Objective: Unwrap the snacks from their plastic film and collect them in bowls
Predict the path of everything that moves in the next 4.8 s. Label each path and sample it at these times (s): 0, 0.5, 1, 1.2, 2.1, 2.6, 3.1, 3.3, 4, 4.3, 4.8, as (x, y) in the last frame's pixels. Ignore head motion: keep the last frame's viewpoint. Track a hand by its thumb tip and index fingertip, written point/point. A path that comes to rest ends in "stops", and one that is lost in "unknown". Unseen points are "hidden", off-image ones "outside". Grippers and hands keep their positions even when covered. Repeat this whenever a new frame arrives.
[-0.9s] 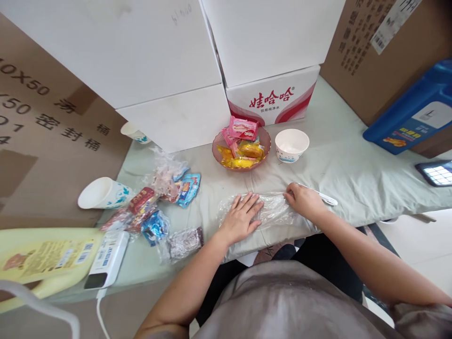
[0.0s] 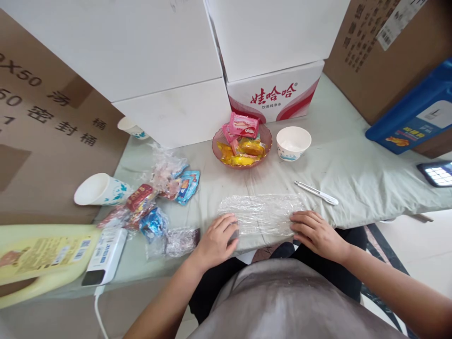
clear plastic film: (261, 216) (263, 210) (261, 211) (266, 214) (270, 216) (273, 220) (270, 210) (274, 213) (272, 211) (270, 207) (269, 207)
left hand: (235, 237)/(239, 230) (228, 207)/(229, 203) (258, 232)/(254, 207) (255, 231)/(254, 213) (279, 253)/(284, 229) (265, 216)/(268, 215) (265, 212)/(271, 204) (268, 216)/(275, 208) (266, 220)/(273, 199) (267, 215)/(273, 204) (269, 213)/(270, 201)
right hand: (296, 235)/(289, 228) (297, 202)/(295, 198) (277, 240)/(271, 211) (303, 235)/(293, 223) (260, 199)/(254, 199) (260, 198)/(255, 196) (276, 238)/(268, 222) (287, 240)/(275, 230) (275, 205)/(273, 203) (272, 199)/(272, 199) (276, 210)/(269, 204)

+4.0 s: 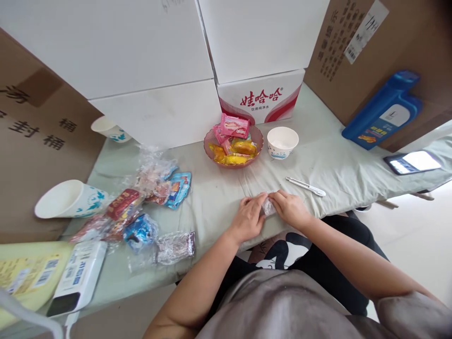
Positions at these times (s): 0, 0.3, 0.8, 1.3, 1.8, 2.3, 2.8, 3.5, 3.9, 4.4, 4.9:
clear plastic film: (268, 206) (265, 203) (264, 202) (279, 128) hidden hidden hidden hidden hidden hidden hidden
clear plastic film: (170, 249) (170, 249) (170, 249) (170, 249) (168, 249) (211, 226) (239, 207) (243, 205) stops
dark brown snack packet: (175, 248) (175, 248) (175, 248) (175, 248) (170, 250) (211, 226) (239, 207) (243, 205) stops
white utility knife: (306, 186) (306, 186) (306, 186) (306, 186) (304, 185) (305, 185) (305, 183) (272, 195) (304, 185) (291, 185) (291, 185)
left hand: (263, 215)/(268, 194) (263, 211)/(268, 200) (265, 209)/(264, 197) (262, 210)/(262, 201) (211, 246)/(205, 236) (228, 243)/(225, 228) (246, 228)/(243, 215) (247, 228)/(253, 217) (248, 227)/(249, 219) (248, 228)/(249, 219) (243, 220)/(227, 207)
right hand: (270, 200)/(268, 198) (266, 195)/(266, 196) (272, 204)/(264, 200) (284, 140)/(279, 137) (306, 178)/(304, 175) (313, 191)/(312, 183) (313, 191)/(312, 182) (285, 202)/(281, 193) (311, 192)/(306, 184) (300, 192)/(299, 186) (299, 192)/(299, 187)

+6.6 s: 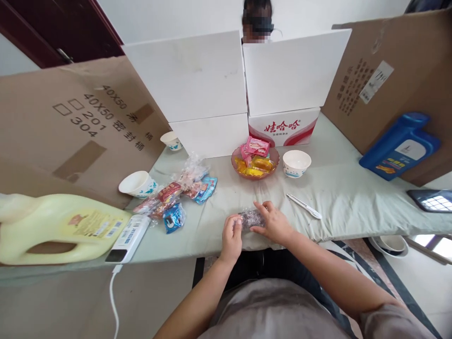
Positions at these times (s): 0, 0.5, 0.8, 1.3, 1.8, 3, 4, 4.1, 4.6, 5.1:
clear plastic film: (249, 218) (263, 206) (257, 209) (265, 223) (256, 228) (253, 217) (262, 219) (260, 217) (264, 218) (265, 218)
dark brown snack packet: (251, 218) (265, 207) (264, 205) (270, 206) (263, 209) (234, 144) (242, 158) stops
left hand: (239, 219)/(242, 220) (229, 211)/(231, 210) (235, 234)/(241, 236) (264, 216)/(272, 205) (258, 192)/(256, 200) (240, 149)/(229, 134) (245, 234)/(248, 225) (244, 254)/(247, 238) (230, 220)/(231, 220) (235, 209)/(231, 215)
right hand: (254, 225)/(256, 206) (303, 201)/(300, 201) (278, 224)/(273, 209) (282, 220)/(282, 217) (283, 234)/(280, 235) (276, 226)/(276, 202) (291, 237)/(285, 215) (299, 253)/(289, 224) (298, 226)/(294, 220) (297, 210)/(298, 217)

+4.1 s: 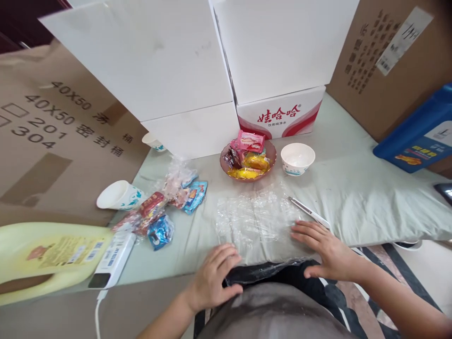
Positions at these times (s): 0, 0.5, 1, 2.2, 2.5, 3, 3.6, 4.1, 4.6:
clear plastic film: (256, 228) (261, 231) (263, 227) (265, 239) (263, 232) (263, 228) (270, 233) (282, 236) (276, 225)
left hand: (238, 275)/(241, 256) (221, 236)/(223, 234) (228, 218)/(225, 224) (231, 264)/(235, 245) (225, 249)/(228, 248) (230, 223)/(226, 214) (268, 252)/(268, 235) (288, 280)/(298, 266) (285, 268)/(291, 249)
right hand: (302, 271)/(290, 235) (301, 239)/(296, 231) (299, 218)/(300, 224) (306, 257)/(293, 245) (308, 242)/(300, 238) (296, 228)/(295, 212) (311, 251)/(301, 239) (311, 261)/(297, 256) (274, 209)/(269, 203)

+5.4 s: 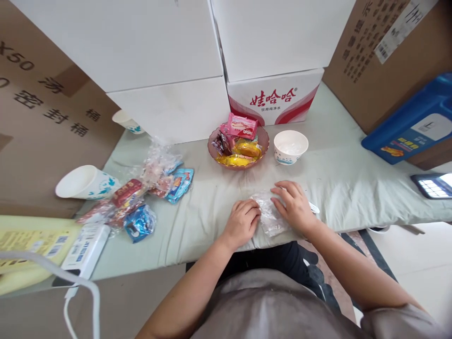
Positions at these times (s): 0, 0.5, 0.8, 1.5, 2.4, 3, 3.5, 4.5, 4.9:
clear plastic film: (270, 214) (272, 220) (264, 210) (264, 206) (250, 174) (254, 136) (290, 148) stops
pale pink snack packet: (155, 169) (155, 169) (155, 169) (155, 169) (155, 169) (155, 169) (155, 169) (154, 181) (154, 180)
left hand: (258, 214)/(263, 215) (264, 223)/(265, 223) (257, 221)/(263, 222) (260, 215)/(261, 211) (240, 184)/(246, 184) (246, 133)/(249, 134) (287, 162)/(287, 152) (164, 165)/(140, 148) (170, 157)/(155, 146)
right hand: (272, 202)/(267, 194) (284, 245)/(273, 241) (275, 220)/(263, 218) (268, 192)/(268, 191) (270, 193)/(265, 194) stops

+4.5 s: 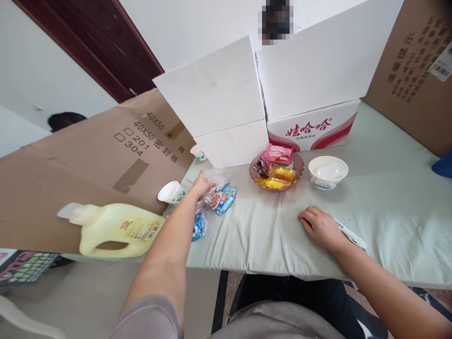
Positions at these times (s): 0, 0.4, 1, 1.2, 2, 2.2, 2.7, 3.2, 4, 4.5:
white utility knife: (350, 234) (350, 234) (350, 234) (350, 234) (330, 219) (317, 223) (346, 236) (366, 237) stops
clear plastic film: (214, 183) (214, 187) (214, 189) (215, 188) (291, 240) (290, 238) (290, 239) (276, 243) (292, 251) (281, 246)
pale pink snack packet: (210, 194) (209, 194) (210, 195) (212, 193) (294, 240) (293, 240) (293, 241) (287, 244) (289, 238) (274, 232)
left hand: (217, 183)/(204, 170) (222, 177)/(213, 168) (212, 210)/(211, 190) (210, 191)/(210, 189) (280, 230)/(285, 227) (280, 231)/(279, 216) (278, 229)/(283, 227) (259, 260)/(266, 264) (283, 249)/(287, 229) (269, 230)/(271, 225)
right hand: (302, 218)/(299, 220) (302, 218)/(299, 220) (301, 218)/(299, 219) (301, 218)/(299, 219) (332, 225)/(330, 216) (326, 232)/(318, 223) (358, 241)/(345, 236) (298, 247)/(288, 236) (306, 248)/(300, 231) (298, 256)/(300, 226)

